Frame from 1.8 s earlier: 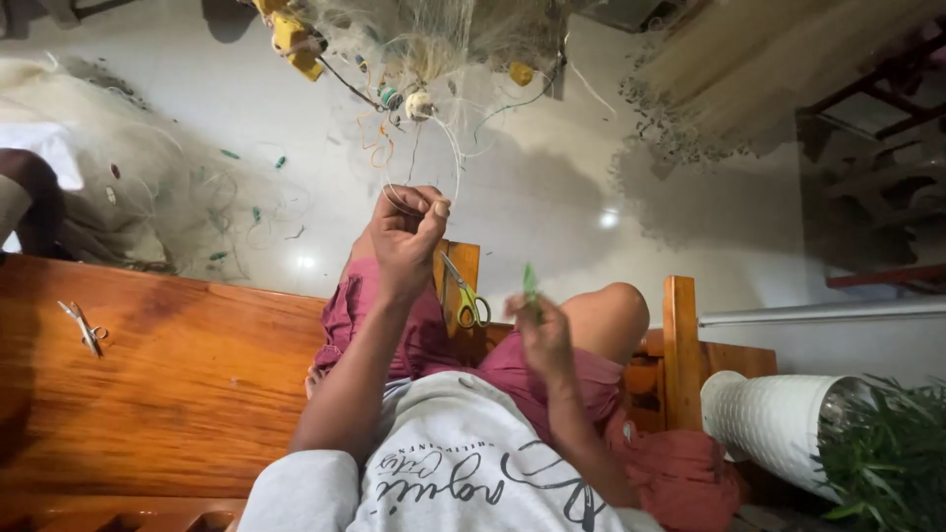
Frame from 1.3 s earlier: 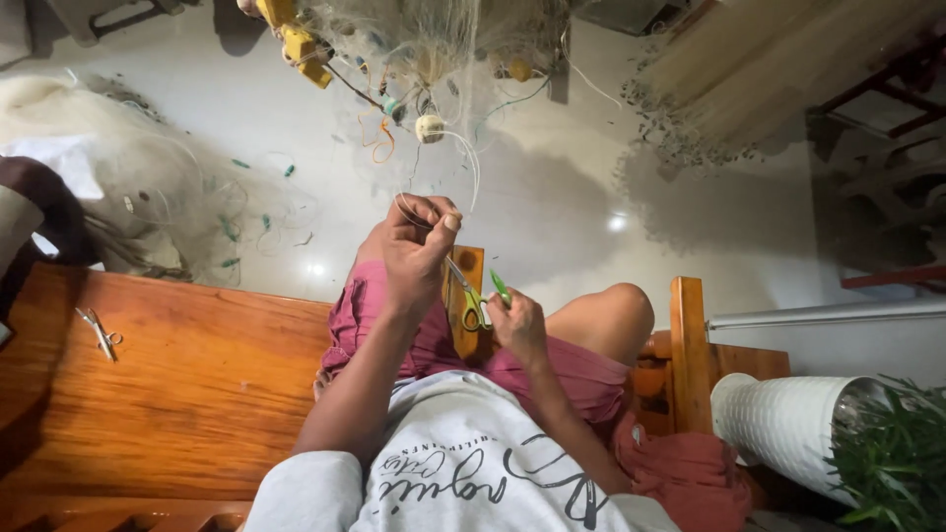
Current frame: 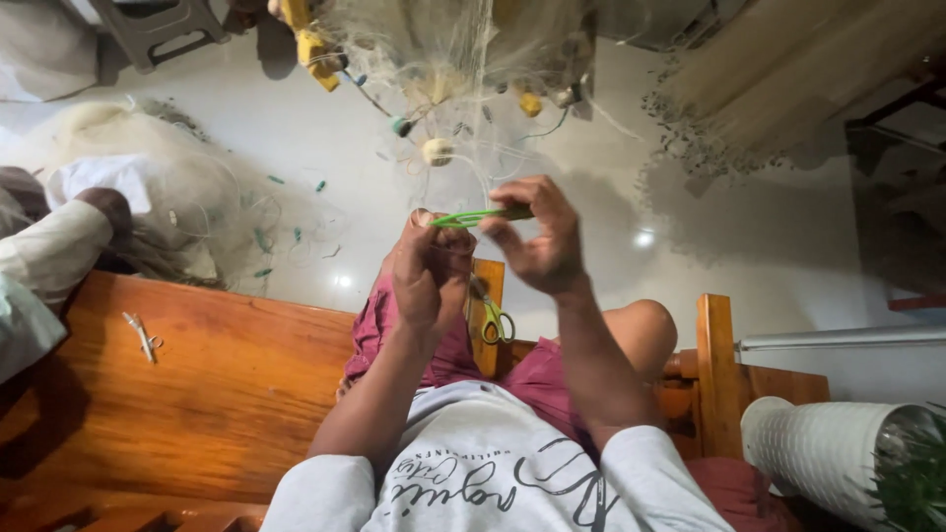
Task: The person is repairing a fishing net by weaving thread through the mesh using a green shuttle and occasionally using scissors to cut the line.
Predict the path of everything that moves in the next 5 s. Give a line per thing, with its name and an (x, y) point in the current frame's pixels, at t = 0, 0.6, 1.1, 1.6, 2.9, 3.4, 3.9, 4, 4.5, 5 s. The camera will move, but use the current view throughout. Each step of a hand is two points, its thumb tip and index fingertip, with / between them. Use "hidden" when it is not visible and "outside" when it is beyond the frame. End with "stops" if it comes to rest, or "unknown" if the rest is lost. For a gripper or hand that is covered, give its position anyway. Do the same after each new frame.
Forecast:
green netting shuttle: (482, 217) (502, 213) (470, 217) (559, 302) (484, 206) (518, 244) (590, 289) (558, 312) (513, 403) (558, 339)
fishing net cord with white float: (476, 177) (491, 182) (478, 163) (468, 159) (473, 164) (425, 166) (455, 157) (459, 159) (463, 162) (452, 168)
left hand: (430, 229)/(430, 236) (430, 217)/(430, 228) (470, 215)/(465, 223) (449, 200)/(434, 209) (433, 205)/(433, 221) (464, 198)/(468, 212) (442, 203)/(432, 214) (446, 204)/(431, 217) (463, 208)/(442, 227) (441, 218)/(449, 231)
right hand: (479, 227)/(491, 195) (518, 203)/(552, 170) (472, 223)/(473, 194) (541, 319)/(551, 290) (489, 204)/(494, 184) (510, 252)/(510, 229) (578, 299)/(581, 278) (545, 324)/(542, 306) (480, 402)/(469, 393) (532, 335)/(522, 326)

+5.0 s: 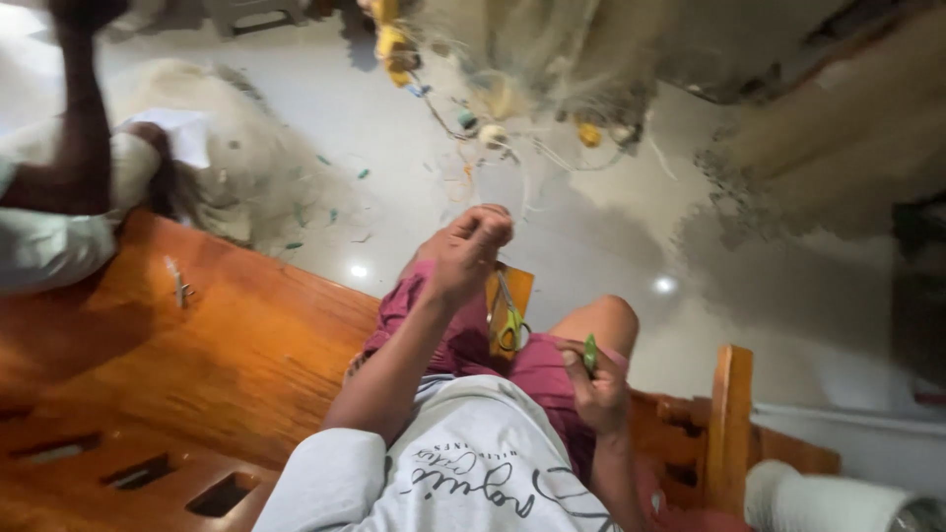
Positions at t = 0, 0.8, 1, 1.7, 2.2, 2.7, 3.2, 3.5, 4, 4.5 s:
green netting shuttle: (590, 356) (531, 349) (562, 290) (539, 259) (548, 228) (785, 324) (630, 238) (565, 214) (558, 211) (856, 329)
fishing net cord with white float: (520, 171) (545, 180) (542, 182) (533, 186) (555, 179) (532, 160) (521, 149) (545, 166) (551, 166) (542, 171)
left hand: (500, 217)/(505, 232) (521, 231)/(501, 215) (519, 233)/(500, 217) (508, 236)/(484, 227) (538, 251)/(514, 242) (506, 214)/(477, 211) (493, 202)/(463, 194) (512, 215)/(483, 208) (534, 237)/(506, 228) (509, 213)/(482, 214)
right hand: (564, 347)/(555, 338) (556, 345)/(514, 364) (573, 295)/(556, 313) (553, 269)/(539, 273) (558, 257)/(566, 229) (795, 341)/(781, 306) (634, 257)/(634, 239) (579, 231)/(583, 212) (566, 225)/(591, 179) (792, 325)/(785, 307)

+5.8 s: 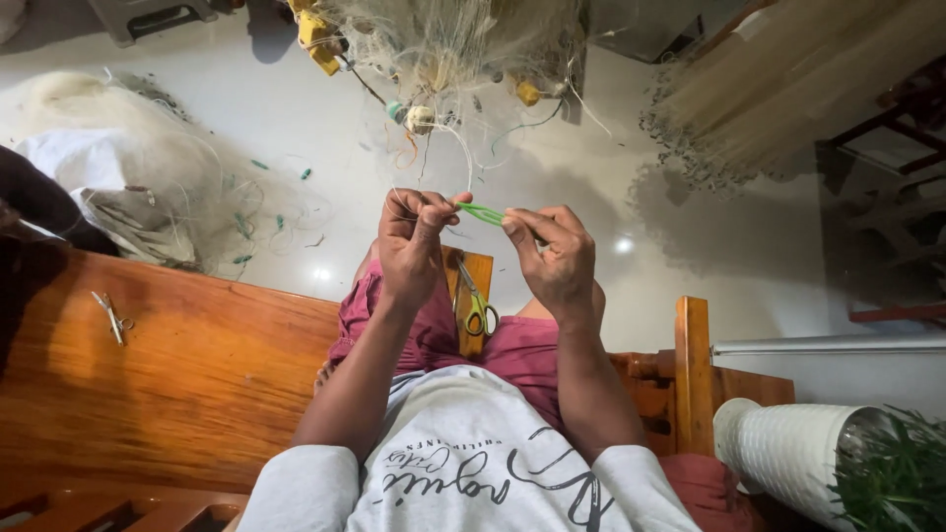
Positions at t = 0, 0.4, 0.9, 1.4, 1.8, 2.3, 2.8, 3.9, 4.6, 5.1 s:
green netting shuttle: (492, 217) (511, 258) (563, 287) (474, 359) (511, 361) (559, 362) (516, 356) (523, 198) (507, 354) (523, 302)
fishing net cord with white float: (464, 151) (487, 162) (462, 151) (473, 157) (464, 162) (480, 171) (475, 159) (495, 138) (488, 152) (486, 162)
left hand: (430, 208)/(421, 214) (457, 221)/(439, 221) (433, 212)/(417, 212) (443, 221)/(425, 212) (437, 217)/(411, 212) (462, 226)/(458, 208) (460, 224)/(446, 221) (482, 180)/(483, 186) (476, 194)/(456, 203) (454, 198)/(452, 210)
right hand: (506, 223)/(507, 210) (508, 257)/(507, 236) (540, 306)/(543, 295) (457, 361)/(450, 351) (485, 359)/(473, 354) (515, 366)/(504, 346) (508, 380)/(485, 328) (509, 197)/(506, 173) (487, 348)/(483, 346) (547, 319)/(515, 287)

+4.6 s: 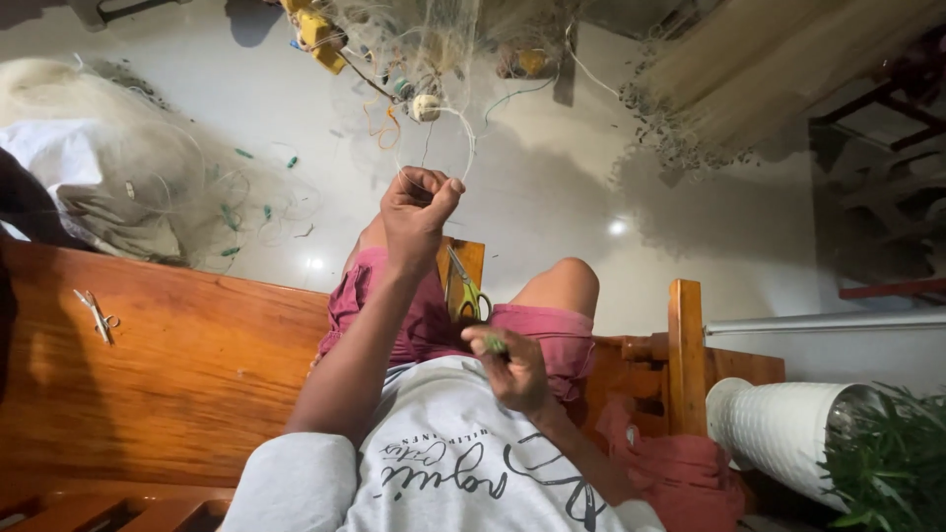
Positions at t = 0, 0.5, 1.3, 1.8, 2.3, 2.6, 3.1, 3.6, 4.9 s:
green netting shuttle: (495, 346) (509, 295) (459, 206) (616, 243) (501, 329) (519, 280) (527, 222) (506, 212) (663, 354)
fishing net cord with white float: (470, 139) (468, 150) (493, 147) (477, 133) (497, 143) (491, 145) (488, 158) (505, 157) (409, 128)
left hand: (459, 183)/(439, 193) (435, 188)/(434, 201) (469, 186)/(474, 196) (435, 171)/(449, 179) (444, 182)/(465, 190) (432, 184)/(452, 187) (439, 202)/(460, 202) (456, 191)/(487, 194) (374, 156)/(387, 148)
right hand: (475, 341)/(471, 339) (532, 312)/(500, 279) (462, 213)/(470, 178) (606, 264)/(611, 239) (479, 329)/(474, 320) (530, 298)/(506, 275) (549, 231)/(555, 210) (501, 235)/(521, 173) (692, 392)/(656, 369)

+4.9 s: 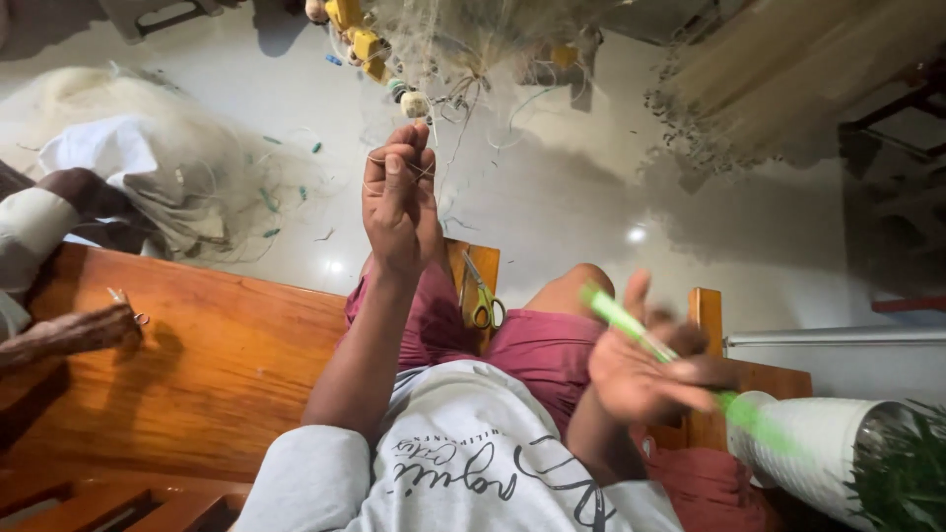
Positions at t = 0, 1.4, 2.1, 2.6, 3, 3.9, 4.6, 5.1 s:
green netting shuttle: (680, 362) (432, 362) (511, 183) (511, 177) (455, 193) (669, 340) (509, 177) (454, 210)
fishing net cord with white float: (429, 133) (488, 143) (476, 135) (471, 140) (475, 139) (469, 147) (472, 149) (483, 139)
left hand: (394, 160)/(407, 153) (481, 211)/(443, 179) (460, 202)/(441, 180) (460, 214)/(431, 206) (471, 218)/(449, 208) (414, 211)/(426, 192) (397, 216)/(425, 194) (426, 209)/(454, 199)
right hand: (709, 402)/(672, 378) (427, 356)/(406, 329) (529, 187)/(523, 156) (486, 179)/(489, 163) (448, 207)/(446, 186) (673, 365)/(699, 329) (494, 180)/(486, 173) (465, 220)/(457, 191)

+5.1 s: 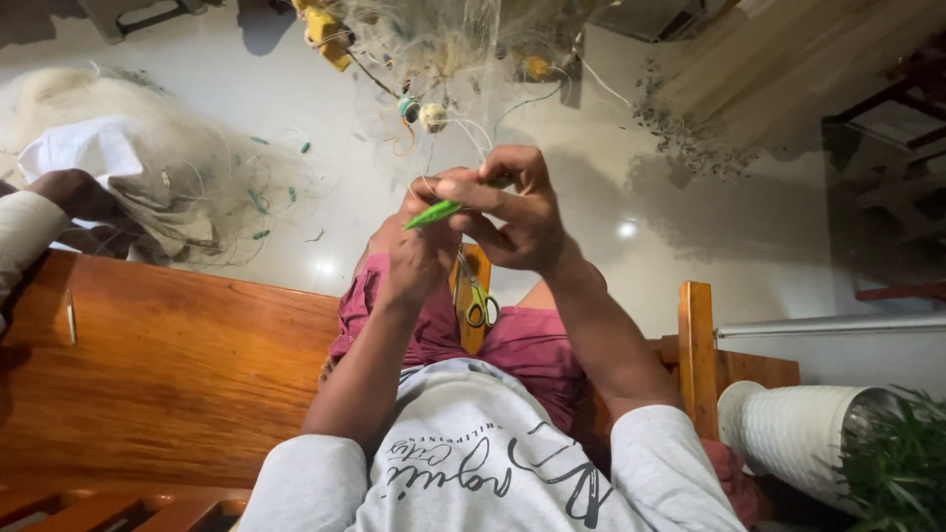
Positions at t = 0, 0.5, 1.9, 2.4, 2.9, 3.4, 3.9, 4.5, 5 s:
green netting shuttle: (446, 208) (551, 239) (426, 377) (461, 344) (509, 190) (484, 229) (548, 265) (517, 311) (545, 193)
fishing net cord with white float: (473, 136) (447, 145) (455, 149) (454, 148) (471, 149) (489, 133) (491, 131) (501, 140) (498, 146)
left hand: (418, 208)/(446, 197) (409, 207)/(407, 196) (434, 210)/(409, 214) (405, 205)/(409, 217) (408, 200)/(417, 219) (477, 190)/(478, 208) (455, 180)/(453, 192) (493, 211)/(469, 207) (455, 187)/(456, 206)
right hand: (458, 218)/(449, 189) (529, 250)/(542, 239) (398, 369)/(376, 346) (475, 404)/(423, 319) (480, 194)/(482, 177) (498, 201)/(501, 177) (526, 281)/(534, 264) (495, 312)/(481, 293) (527, 195)/(527, 178)

